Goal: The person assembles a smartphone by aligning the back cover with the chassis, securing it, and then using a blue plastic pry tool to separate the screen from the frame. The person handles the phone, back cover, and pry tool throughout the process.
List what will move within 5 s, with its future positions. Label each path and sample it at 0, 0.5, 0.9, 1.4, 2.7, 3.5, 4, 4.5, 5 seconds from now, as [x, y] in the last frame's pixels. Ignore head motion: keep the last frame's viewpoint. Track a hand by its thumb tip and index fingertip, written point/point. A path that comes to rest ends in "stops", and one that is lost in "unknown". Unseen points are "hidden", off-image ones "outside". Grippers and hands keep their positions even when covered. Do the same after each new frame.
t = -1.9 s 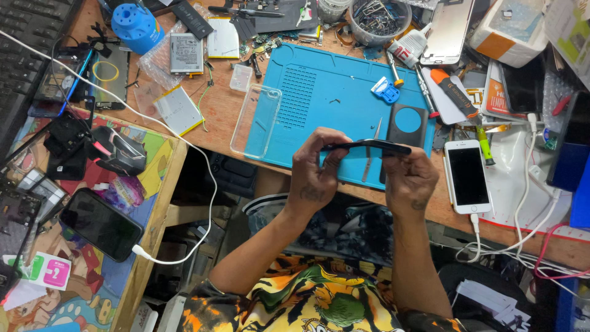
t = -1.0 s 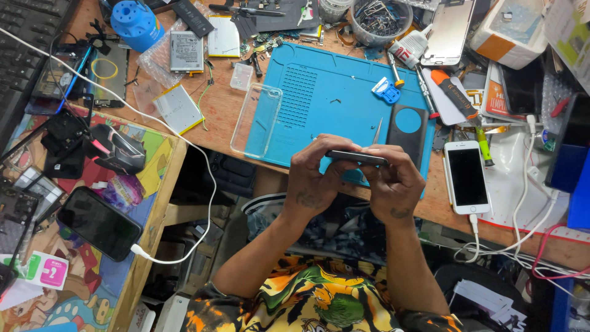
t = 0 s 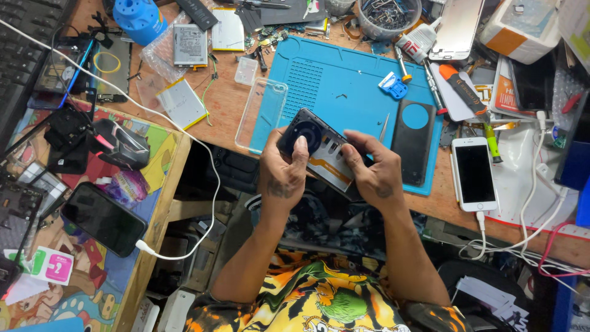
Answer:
black smartphone with round camera module: [324, 154] [322, 146] [318, 139] [317, 134] [307, 132] [317, 137] [316, 140] [318, 144] [317, 144]
black back cover with round cutout: [412, 142] [412, 142] [412, 142] [396, 135] [310, 123] [305, 130] [304, 134] [310, 141] [313, 144]
left hand: [304, 137]/[303, 132] [313, 132]/[302, 124] [307, 123]/[297, 117] [284, 120]/[293, 115] [272, 122]/[295, 117] [285, 122]/[300, 125] [284, 121]/[298, 126] [285, 123]/[298, 125] [278, 122]/[294, 122]
right hand: [345, 147]/[347, 132] [369, 157]/[375, 142] [383, 169]/[427, 140] [391, 160]/[433, 132] [313, 158]/[341, 110] [314, 146]/[335, 120] [334, 134]/[333, 113] [354, 129]/[355, 122] [361, 244]/[351, 220]

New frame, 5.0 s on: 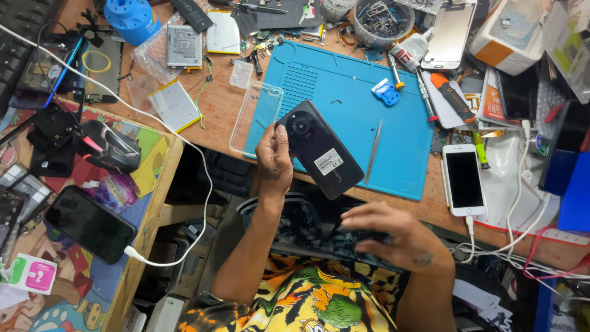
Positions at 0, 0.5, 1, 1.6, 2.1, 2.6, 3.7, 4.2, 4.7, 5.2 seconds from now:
black smartphone with round camera module: [320, 149] [345, 143] [355, 136] [316, 127] [318, 130] [317, 129] [359, 173] [368, 181] [368, 185] [365, 163]
black back cover with round cutout: [320, 149] [345, 143] [355, 136] hidden hidden hidden hidden hidden hidden hidden
small SIM card tray: hidden hidden hidden hidden hidden hidden [369, 136] [370, 159] hidden hidden
left hand: [281, 126]/[297, 127] [329, 147]/[333, 141] [353, 160]/[337, 126] [323, 127]/[337, 128] [322, 130]/[335, 131] [319, 127]/[332, 128] [341, 191]/[345, 186] [352, 200]/[343, 202] [357, 204]/[348, 201] [358, 179]/[356, 175]
right hand: [363, 250]/[354, 225] [361, 166]/[357, 155] [363, 160]/[376, 147] [367, 104]/[373, 90] outside outside [370, 147]/[363, 124] [380, 164]/[367, 152] [385, 175]/[371, 159] [393, 162]/[407, 114]

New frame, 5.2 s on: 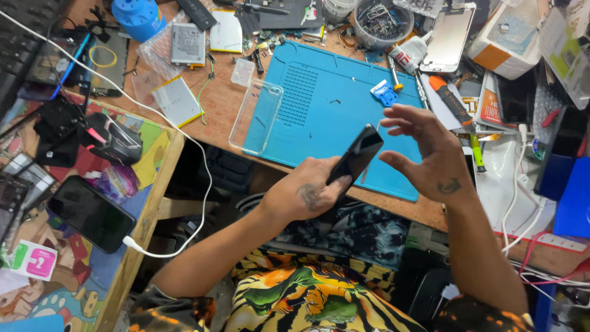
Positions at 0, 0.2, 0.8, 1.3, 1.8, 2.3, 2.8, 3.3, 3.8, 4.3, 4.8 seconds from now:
black smartphone with round camera module: [355, 160] [347, 153] [337, 123] [329, 115] [328, 115] stops
left hand: [347, 176]/[346, 173] [348, 155]/[346, 149] [335, 116]/[337, 111] [331, 115]/[328, 109] [329, 113]/[326, 112] [329, 112]/[328, 111] [329, 112]/[327, 113] [329, 114]/[327, 115] [326, 112]/[324, 111] stops
right hand: [381, 159]/[393, 111] [366, 165]/[380, 127] [342, 150]/[347, 133] [364, 8]/outside outside outside outside outside outside outside outside

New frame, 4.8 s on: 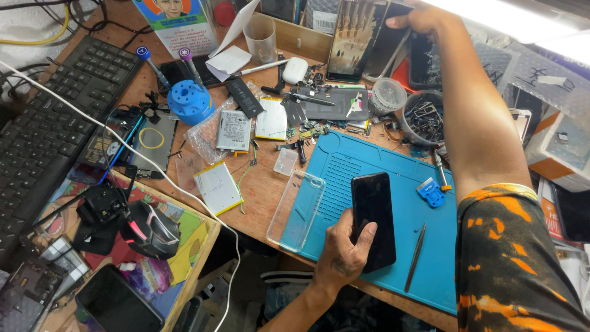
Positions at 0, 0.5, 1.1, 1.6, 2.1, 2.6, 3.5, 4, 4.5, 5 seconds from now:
black smartphone with round camera module: [373, 222] [372, 219] [373, 224] [380, 230] [383, 232] [375, 240] [374, 232] [444, 69] [392, 31] [385, 43]
dark gray iPhone: [386, 42] [389, 37] [400, 39] [435, 46] [460, 83] [402, 221] [391, 227] stops
clear iPhone case with large square cutout: [386, 42] [389, 37] [400, 39] [435, 46] [460, 83] [402, 221] [391, 227] stops
left hand: [374, 224]/[369, 222] [373, 221]/[368, 224] [374, 222]/[370, 221] [380, 224]/[374, 217] [378, 225]/[375, 225] [363, 228]/[366, 222] [364, 226]/[373, 216] [363, 221]/[369, 206] stops
right hand: [388, 25]/[403, 9] [404, 5]/[412, 13] [452, 8]/[452, 3] [482, 43]/[489, 33] [518, 93]/[518, 82] [419, 192]/[416, 180] [384, 231]/[376, 212] [450, 70]/[453, 63] [395, 23]/[413, 19] [377, 40]/[397, 34]

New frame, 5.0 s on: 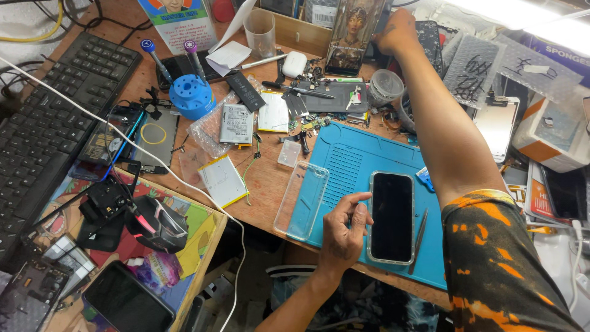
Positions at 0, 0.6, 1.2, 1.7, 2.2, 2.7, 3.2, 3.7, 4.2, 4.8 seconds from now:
black smartphone with round camera module: [379, 39] [380, 60] stops
dark gray iPhone: [392, 218] [392, 218] [388, 209] [381, 207] [375, 211] [368, 223] [376, 224] [380, 222] [375, 225] [373, 228]
clear iPhone case with large square cutout: [392, 218] [392, 218] [388, 209] [381, 207] [375, 211] [368, 223] [376, 224] [380, 222] [375, 225] [373, 228]
left hand: [366, 205]/[371, 195] [365, 200]/[370, 190] [382, 207]/[366, 185] [384, 187]/[370, 191] [366, 216]/[369, 223] [346, 227]/[350, 247] [351, 235]/[362, 253] [365, 238]/[370, 235] [353, 235]/[359, 234] [347, 240]/[351, 239]
right hand: [371, 37]/[390, 31] [394, 24]/[395, 20] [397, 243]/[422, 211] [378, 274]/[403, 237] [383, 277]/[428, 224] [389, 287]/[412, 225] [396, 293]/[412, 223] [386, 290]/[420, 228] [386, 287]/[422, 231] [389, 290]/[415, 233]

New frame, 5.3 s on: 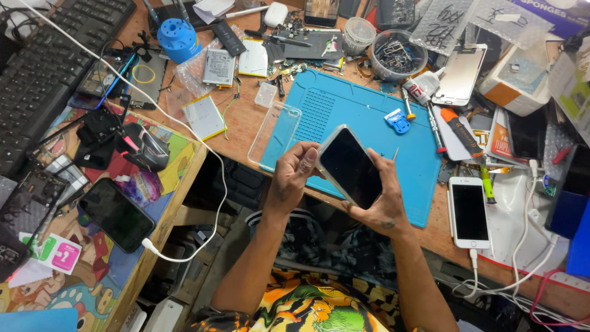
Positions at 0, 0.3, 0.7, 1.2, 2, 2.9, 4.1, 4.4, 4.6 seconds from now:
dark gray iPhone: [350, 168] [351, 170] [347, 174] [337, 181] [396, 177] [405, 196] [380, 174] stops
clear iPhone case with large square cutout: [350, 168] [351, 170] [348, 174] [337, 181] [340, 180] [364, 153] [355, 145] stops
left hand: [313, 151]/[325, 152] [313, 150]/[328, 151] [317, 149]/[327, 145] [314, 145]/[324, 153] [320, 145]/[322, 149] [361, 114]/[373, 107] [365, 175]/[366, 180] [362, 175]/[365, 181] [359, 172]/[367, 177]
right hand: [346, 205]/[371, 150] [349, 207]/[371, 152] [355, 212]/[365, 154] [341, 213]/[357, 158] [373, 196]/[402, 144] [463, 174]/[407, 153] [355, 208]/[400, 153] [356, 208]/[396, 154] [361, 207]/[395, 156]

